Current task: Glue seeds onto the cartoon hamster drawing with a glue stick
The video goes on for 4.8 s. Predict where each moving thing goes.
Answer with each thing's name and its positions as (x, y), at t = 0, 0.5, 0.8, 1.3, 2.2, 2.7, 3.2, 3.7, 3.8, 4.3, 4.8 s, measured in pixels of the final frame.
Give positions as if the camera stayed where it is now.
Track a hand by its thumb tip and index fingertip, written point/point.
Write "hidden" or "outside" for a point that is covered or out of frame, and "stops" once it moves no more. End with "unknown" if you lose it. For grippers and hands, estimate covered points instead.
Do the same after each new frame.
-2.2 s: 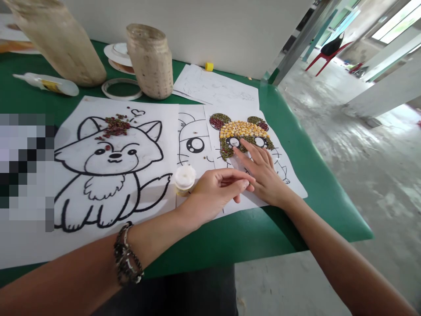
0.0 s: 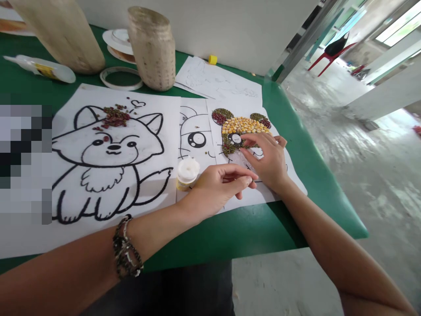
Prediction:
small green seed: hidden hidden hidden hidden hidden hidden hidden (247, 172) (254, 158) (241, 151) (240, 152)
left hand: (249, 180)/(257, 181) (249, 180)/(257, 181) (249, 179)/(257, 180) (247, 179)/(256, 181) (248, 180)/(255, 182) (247, 181)/(254, 183) (248, 176)/(248, 175) (244, 169)/(238, 167) (244, 170)/(238, 167) (244, 178)/(244, 175) (246, 179)/(246, 178)
right hand: (242, 147)/(239, 141) (238, 147)/(239, 149) (236, 149)/(237, 154) (242, 148)/(237, 150) (255, 152)/(250, 156) (252, 155)/(245, 156) (258, 154)/(255, 152) (250, 171)/(249, 172) (253, 157)/(252, 161) (243, 149)/(241, 152) (242, 151)/(242, 154)

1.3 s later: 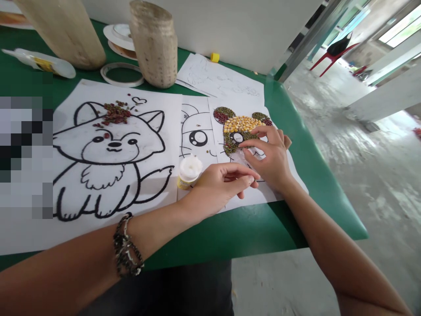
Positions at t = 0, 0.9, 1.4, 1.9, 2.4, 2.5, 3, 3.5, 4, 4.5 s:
small green seed: hidden hidden hidden hidden (250, 172) (257, 157) (243, 150) (242, 151) (243, 151) (245, 147)
left hand: (250, 179)/(258, 181) (251, 180)/(257, 182) (250, 181)/(257, 183) (251, 176)/(251, 175) (247, 168)/(240, 166) (246, 169)/(240, 167) (246, 177)/(247, 175) (248, 179)/(248, 178) (247, 180)/(249, 180) (246, 183)/(249, 182)
right hand: (244, 148)/(240, 149) (258, 152)/(252, 155) (254, 155)/(247, 155) (261, 153)/(258, 152) (253, 171)/(252, 172) (256, 156)/(254, 160) (245, 148)/(243, 151) (244, 150)/(244, 153) (246, 150)/(242, 153) (249, 147)/(246, 150)

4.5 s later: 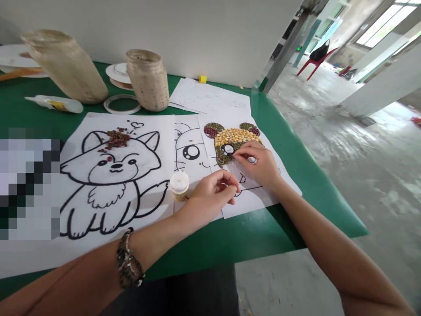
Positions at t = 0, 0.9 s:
left hand: (234, 189)/(236, 188) (249, 245)/(252, 243)
right hand: (236, 156)/(234, 159) (276, 144)/(283, 145)

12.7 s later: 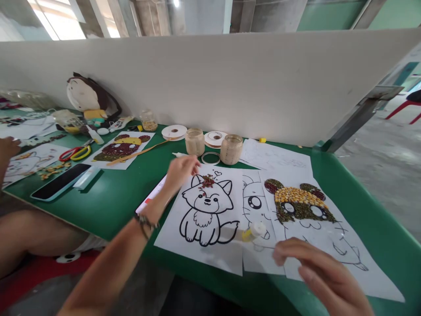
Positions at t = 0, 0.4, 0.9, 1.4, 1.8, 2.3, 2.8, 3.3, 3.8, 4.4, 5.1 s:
yellow and white glue stick: (254, 232) (254, 232) (254, 232) (254, 232) (254, 232) (254, 232) (254, 232) (253, 225) (258, 239) (256, 233) (247, 218)
left hand: (199, 156)/(201, 169) (188, 149)/(186, 150) (186, 143)/(189, 141) (187, 150)/(186, 147) (183, 151)/(181, 148) (199, 168)/(205, 171) (273, 251)/(269, 213) (268, 231)/(268, 223) (267, 245)/(266, 237) (263, 241)/(259, 232) (254, 221)/(249, 218)

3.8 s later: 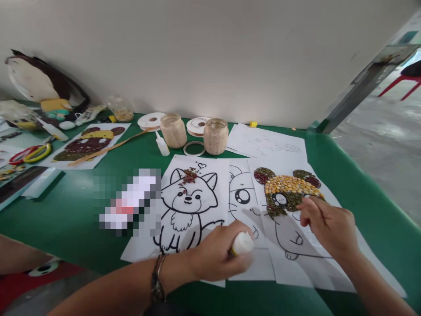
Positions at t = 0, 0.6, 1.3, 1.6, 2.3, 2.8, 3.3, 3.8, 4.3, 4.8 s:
yellow and white glue stick: (241, 245) (238, 239) (227, 221) (222, 217) (228, 226) (228, 226) (231, 224) (229, 222) (231, 222) (232, 217)
small seed: hidden hidden (193, 171) (205, 174) (238, 224) (232, 230) (231, 231) hidden hidden hidden
left hand: (250, 255)/(249, 245) (244, 253)/(240, 241) (234, 228)/(228, 224) (235, 222)/(223, 221) (239, 229)/(236, 228) (239, 231)/(232, 230) (238, 229)/(231, 229) (238, 227)/(232, 227) (235, 225)/(232, 225) (235, 223)/(238, 218)
right hand: (300, 197)/(301, 217) (236, 185)/(243, 198) (197, 172)/(192, 174) (207, 178)/(204, 178) (239, 224)/(227, 211) (235, 231)/(226, 220) (234, 229)/(223, 222) (235, 229)/(225, 225) (235, 226)/(227, 222) (238, 224)/(231, 220)

